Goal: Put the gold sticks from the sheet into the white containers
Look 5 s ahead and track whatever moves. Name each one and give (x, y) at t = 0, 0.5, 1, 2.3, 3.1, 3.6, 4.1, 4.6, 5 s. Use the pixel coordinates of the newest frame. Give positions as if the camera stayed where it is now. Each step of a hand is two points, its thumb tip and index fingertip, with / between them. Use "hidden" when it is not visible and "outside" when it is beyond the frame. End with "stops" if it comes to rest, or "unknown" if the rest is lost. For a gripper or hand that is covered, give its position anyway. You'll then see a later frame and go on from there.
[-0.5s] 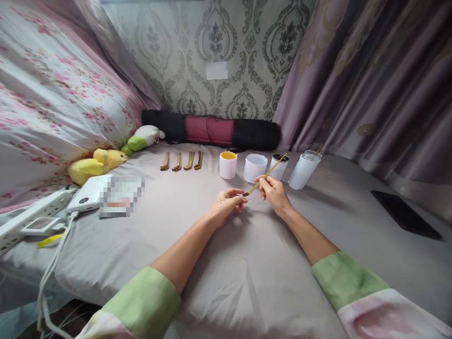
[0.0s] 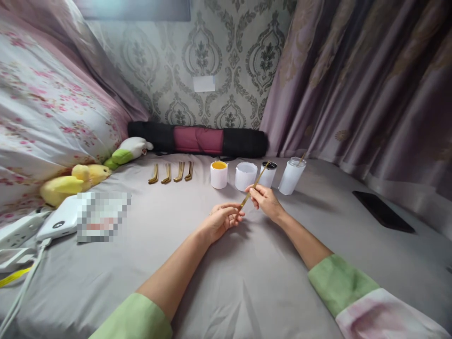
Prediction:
thin gold stick: (254, 186) (252, 189) (256, 189) (256, 191) (256, 192) (255, 192) (255, 193) (290, 177) (324, 153)
right hand: (251, 190)/(246, 192) (249, 192)/(245, 195) (251, 193)/(247, 195) (275, 168)/(271, 174) (274, 169)/(271, 175) (271, 169)/(271, 175) (273, 169)/(273, 175) (313, 153)/(313, 159) (358, 129)/(352, 134)

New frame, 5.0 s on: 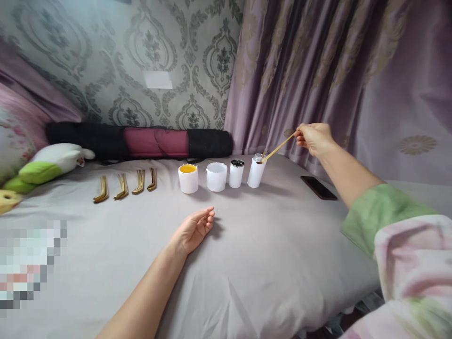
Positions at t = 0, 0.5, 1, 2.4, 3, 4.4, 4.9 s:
thin gold stick: (279, 147) (281, 137) (271, 145) (263, 155) stops
right hand: (299, 126)/(296, 130) (301, 110)/(294, 122) (282, 122)/(278, 131) (266, 149)/(266, 151) (266, 148)/(266, 152) (262, 148)/(264, 151) (265, 145)/(265, 151)

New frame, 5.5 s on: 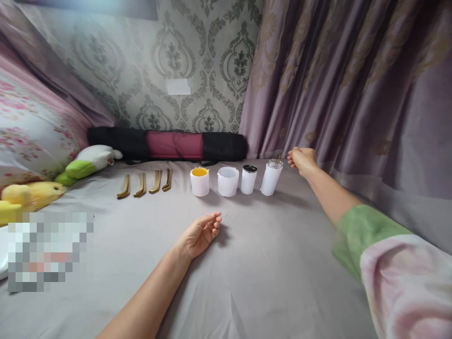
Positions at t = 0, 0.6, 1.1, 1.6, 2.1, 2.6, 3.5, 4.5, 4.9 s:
left hand: (217, 216)/(219, 213) (215, 216)/(216, 213) (215, 219)/(216, 213) (215, 218)/(216, 213) (215, 217)/(216, 213) (207, 208)/(208, 206) unknown

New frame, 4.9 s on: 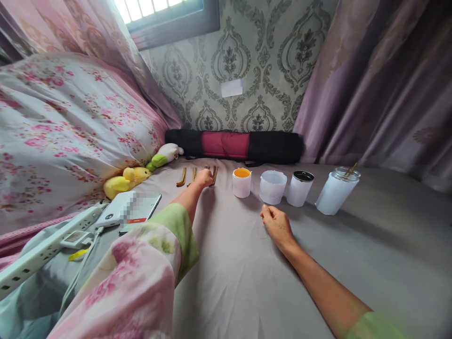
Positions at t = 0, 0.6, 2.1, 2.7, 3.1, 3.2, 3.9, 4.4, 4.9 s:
thin gold stick: hidden hidden (213, 174) (215, 176) (215, 177) (216, 177) (219, 181) (218, 185) (226, 182)
left hand: (210, 181)/(213, 180) (211, 181)/(213, 180) (216, 179)/(215, 180) (220, 186)/(218, 184) (220, 189)/(220, 186) (221, 190)/(220, 187) (225, 196)/(226, 193) (229, 202)/(230, 198) (237, 212)/(238, 206)

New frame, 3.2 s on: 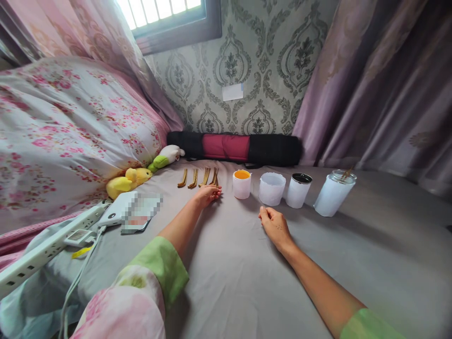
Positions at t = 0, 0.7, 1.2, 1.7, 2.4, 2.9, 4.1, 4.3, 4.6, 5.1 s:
thin gold stick: (216, 178) (219, 182) (219, 186) (226, 183) (248, 186) (260, 200) (260, 210) (261, 210) (264, 208) (266, 209)
left hand: (221, 191)/(221, 188) (225, 197)/(226, 194) (230, 203)/(230, 199) (237, 212)/(238, 206) (241, 219)/(247, 215) (241, 224)/(250, 219) (240, 227)/(247, 226) (241, 227)/(248, 227) (241, 227)/(249, 228) (242, 224)/(247, 224)
right hand: (262, 208)/(259, 219) (261, 208)/(259, 219) (262, 208)/(260, 219) (263, 209)/(260, 219) (260, 210)/(256, 215) (257, 213)/(253, 210) (256, 211)/(253, 213) (256, 211)/(253, 214) (257, 211)/(254, 214) (261, 210)/(258, 212)

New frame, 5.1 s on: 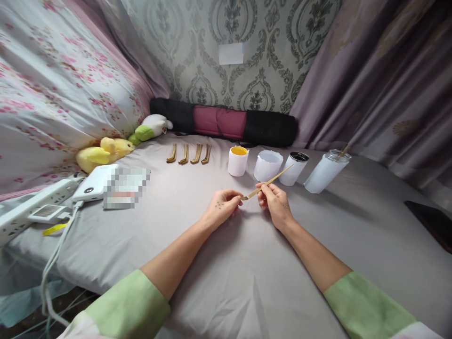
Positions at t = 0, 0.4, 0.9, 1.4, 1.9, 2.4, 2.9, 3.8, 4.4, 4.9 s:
thin gold stick: (267, 184) (269, 183) (266, 184) (267, 185) (266, 190) (268, 191) (271, 188) (282, 188) (378, 153) (408, 136)
left hand: (242, 198)/(246, 198) (243, 196)/(246, 198) (247, 201)/(250, 200) (248, 204)/(252, 202) (249, 204)/(252, 203) (249, 205)/(252, 203) (249, 204)/(251, 202) (246, 201)/(250, 201) stops
right hand: (262, 185)/(258, 187) (263, 185)/(259, 187) (263, 185)/(259, 188) (264, 186)/(259, 189) (271, 186)/(265, 187) (293, 174)/(285, 177) (304, 167)/(296, 171) (321, 169)/(315, 173) outside/(451, 136) outside

